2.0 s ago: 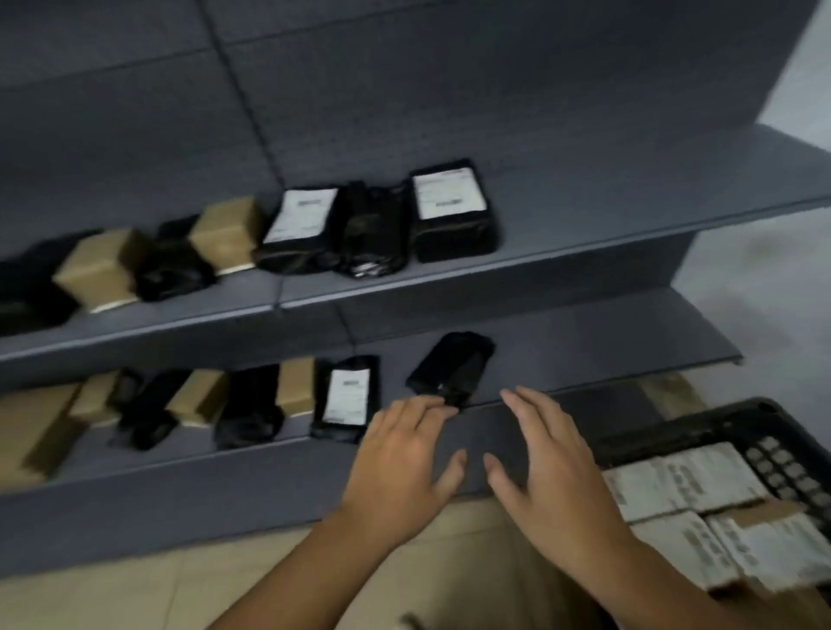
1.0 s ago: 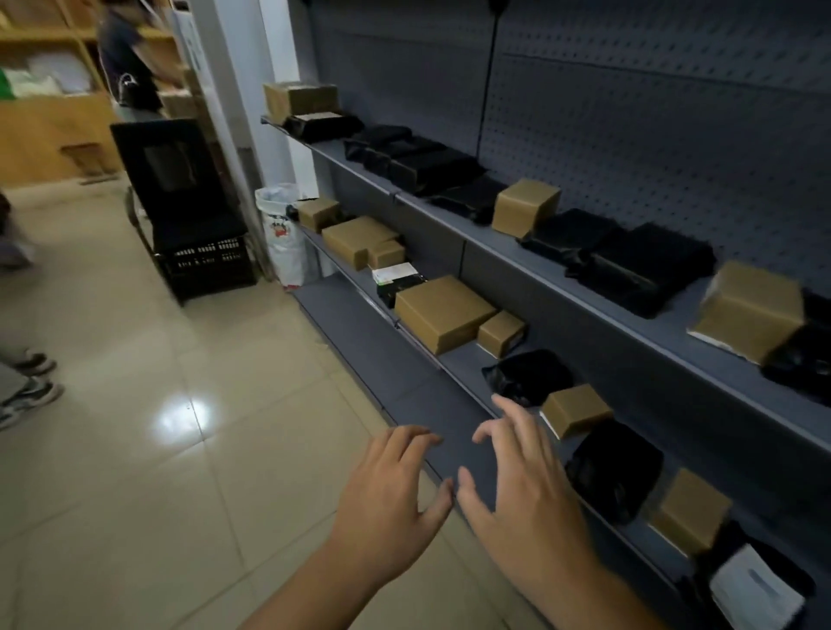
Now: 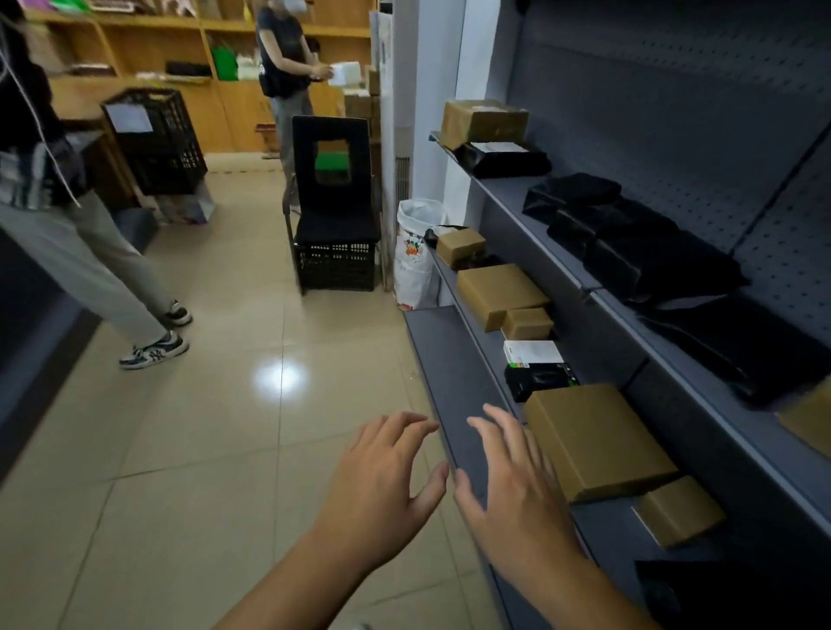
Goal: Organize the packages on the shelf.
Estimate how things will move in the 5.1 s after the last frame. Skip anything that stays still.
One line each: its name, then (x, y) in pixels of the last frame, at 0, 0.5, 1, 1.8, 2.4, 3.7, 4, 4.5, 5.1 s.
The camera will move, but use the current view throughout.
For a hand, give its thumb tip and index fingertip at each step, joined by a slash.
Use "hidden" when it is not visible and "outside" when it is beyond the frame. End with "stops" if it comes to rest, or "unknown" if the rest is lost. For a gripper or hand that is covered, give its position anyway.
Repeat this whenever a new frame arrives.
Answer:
black plastic-wrapped package with white label: (571, 195) (571, 195) (571, 195) (571, 195) (557, 195) (568, 154) (565, 159) (571, 139) (552, 158)
left hand: (442, 467)/(434, 429) (360, 313)/(360, 294) (432, 247)/(434, 236) (505, 199)/(514, 194) (514, 184)/(523, 188) (530, 144)/(544, 130) (530, 145)/(546, 131) (533, 127)/(549, 115) (513, 162)/(546, 136)
right hand: (458, 471)/(467, 420) (383, 337)/(393, 307) (445, 258)/(458, 238) (522, 189)/(564, 189) (524, 179)/(559, 166) (568, 109)/(589, 108) (573, 120)/(607, 115) (536, 143)/(566, 128) (533, 152)/(551, 149)

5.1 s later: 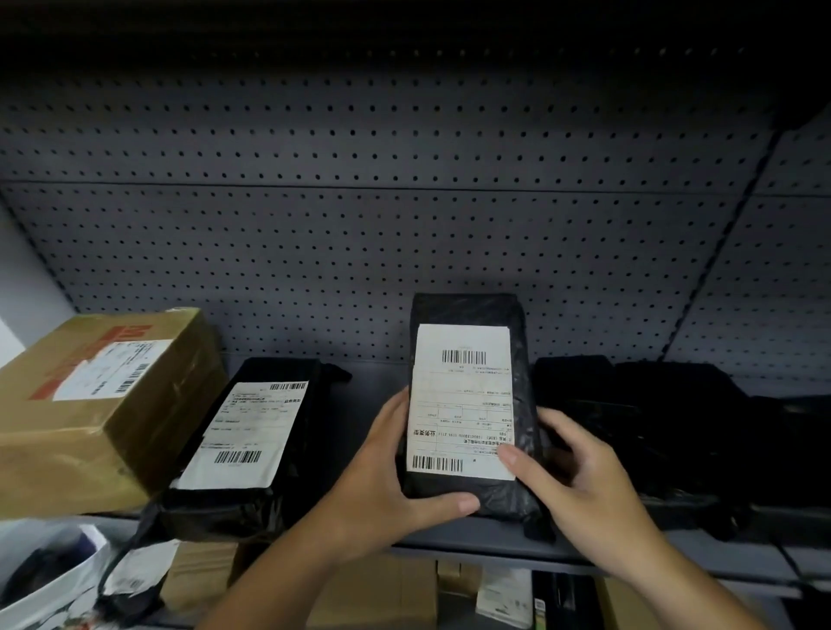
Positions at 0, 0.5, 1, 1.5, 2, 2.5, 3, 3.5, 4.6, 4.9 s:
black plastic-wrapped package with white label: (469, 405) (449, 438) (435, 441) stops
black plastic-wrapped package with white label: (582, 405) (582, 405) (582, 405) (733, 445) (699, 450) (737, 401) (784, 397) (726, 378) (642, 405) (607, 432)
left hand: (477, 503)/(440, 387) (454, 496)/(429, 414) (552, 501)/(510, 399) (665, 528)/(617, 429) (653, 520)/(584, 445) (629, 442)/(561, 380) (634, 441)/(598, 367) (647, 429)/(595, 359) (647, 498)/(615, 405) (614, 489)/(567, 407)
right hand: (503, 454)/(504, 414) (473, 467)/(475, 444) (621, 468)/(642, 422) (668, 503)/(672, 458) (657, 538)/(659, 439) (686, 443)/(696, 355) (793, 357)/(761, 290) (717, 460)/(712, 380) (664, 439)/(650, 416) (632, 461)/(614, 442)

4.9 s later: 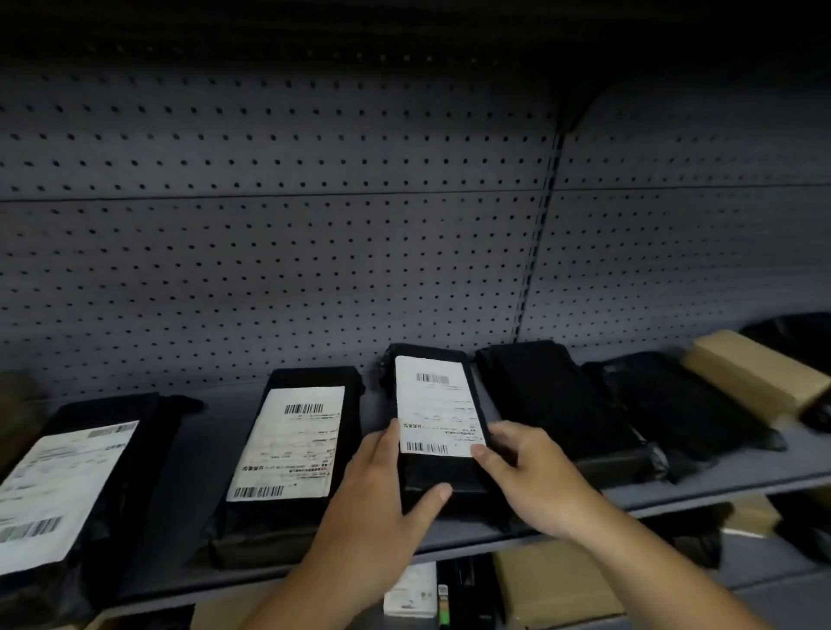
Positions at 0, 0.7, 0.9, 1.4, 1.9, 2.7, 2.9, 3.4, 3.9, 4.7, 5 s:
black plastic-wrapped package with white label: (439, 422) (407, 435) stops
black plastic-wrapped package with white label: (556, 405) (556, 405) (570, 416) (577, 406) (589, 364) (614, 375) (602, 358) (657, 313) (601, 383) (608, 411) (608, 411)
left hand: (447, 476)/(408, 404) (609, 480)/(581, 406) (612, 484)/(583, 414) (598, 471)/(573, 391) (561, 420)/(524, 347) (610, 408)/(573, 349) (609, 390)/(573, 342) (638, 357)/(597, 303) (620, 371)/(582, 324) (666, 413)/(666, 379) (739, 418)/(717, 378)
right hand: (473, 443)/(460, 428) (623, 452)/(615, 391) (631, 463)/(618, 396) (631, 457)/(626, 382) (657, 398)/(647, 333) (702, 360)/(670, 308) (672, 417)/(657, 349) (750, 382)/(724, 303) (629, 408)/(617, 381) (682, 407)/(674, 379) (728, 436)/(710, 390)

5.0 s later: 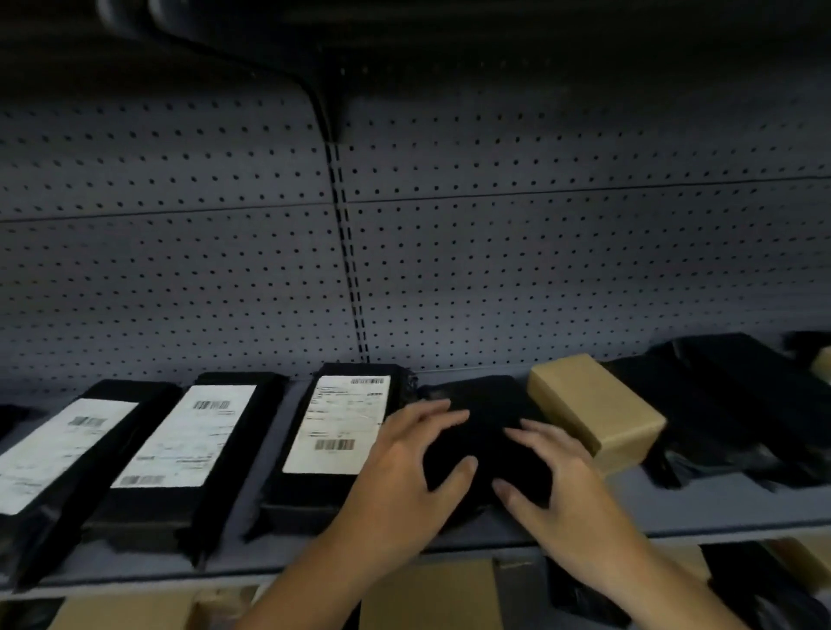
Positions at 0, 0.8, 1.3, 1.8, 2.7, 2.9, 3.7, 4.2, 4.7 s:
wide black mailer bag with white label: (487, 435) (483, 451) (494, 394) (498, 416) (500, 349) (485, 386) (497, 444) stops
left hand: (474, 459)/(471, 410) (502, 497)/(457, 405) (450, 434)/(426, 382) (466, 435)/(452, 404) (455, 382)/(447, 347) (448, 398)/(422, 348) (523, 485)/(520, 438) (626, 462)/(600, 404) (610, 459)/(573, 397)
right hand: (491, 476)/(499, 421) (497, 514)/(491, 433) (542, 399)/(554, 357) (554, 374)/(563, 332) (590, 399)/(590, 353) (547, 421)/(546, 385) (613, 447)/(623, 405) (664, 437)/(670, 369) (646, 457)/(646, 380)

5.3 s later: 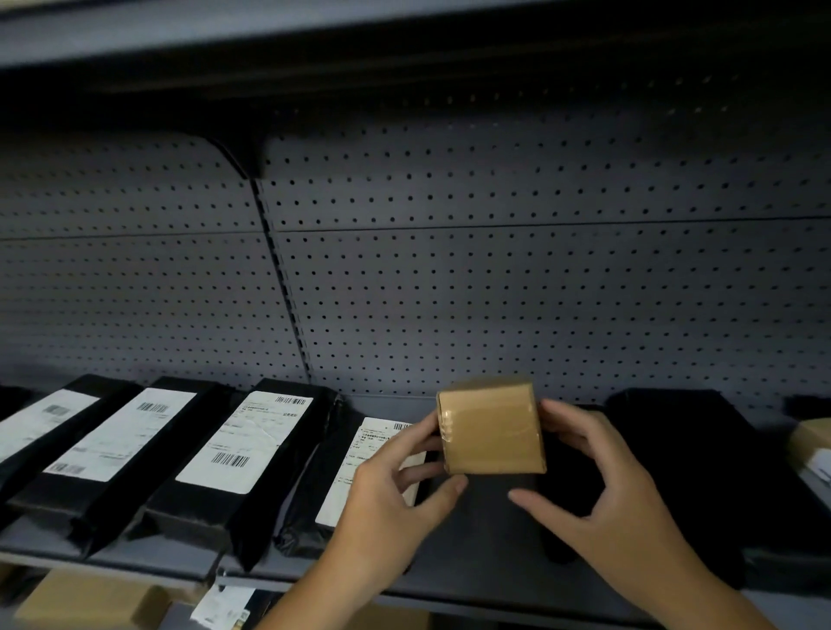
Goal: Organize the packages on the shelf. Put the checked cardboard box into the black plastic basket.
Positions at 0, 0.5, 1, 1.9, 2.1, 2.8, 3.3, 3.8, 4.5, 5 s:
small cardboard box with handwritten white label: (490, 429) (507, 453) (498, 442) (579, 464) (622, 493) outside hidden hidden hidden hidden
left hand: (457, 486)/(444, 416) (467, 468)/(450, 402) (450, 450)/(436, 385) (505, 464)/(507, 431) (523, 489)/(537, 453) outside unknown
right hand: (516, 497)/(540, 403) (532, 452)/(548, 408) (528, 483)/(549, 382) (627, 553)/(639, 474) (652, 606)/(682, 521) unknown

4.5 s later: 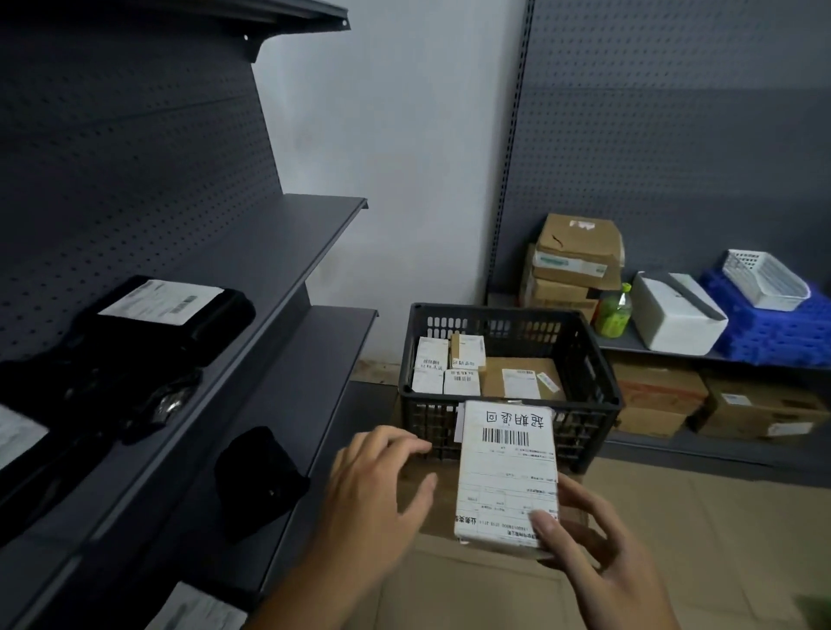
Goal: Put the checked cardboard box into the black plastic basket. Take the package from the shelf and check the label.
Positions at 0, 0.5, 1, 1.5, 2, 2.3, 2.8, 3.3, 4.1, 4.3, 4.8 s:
small cardboard box with handwritten white label: (508, 475) (482, 374) (460, 346) (439, 364) (429, 372) (429, 372) (429, 372) (429, 372) hidden hidden hidden
left hand: (438, 476)/(435, 449) (457, 333)/(453, 318) (432, 299)/(431, 294) (418, 318)/(417, 315) (419, 313)/(418, 312) (427, 299)/(424, 297) (444, 285)/(430, 289) (418, 400)/(387, 411) unknown
right hand: (536, 533)/(543, 483) (507, 355)/(514, 338) (467, 312)/(473, 312) (442, 331)/(448, 330) (443, 334)/(447, 320) (439, 307)/(442, 289) (446, 291)/(438, 276) (418, 384)/(381, 369) unknown

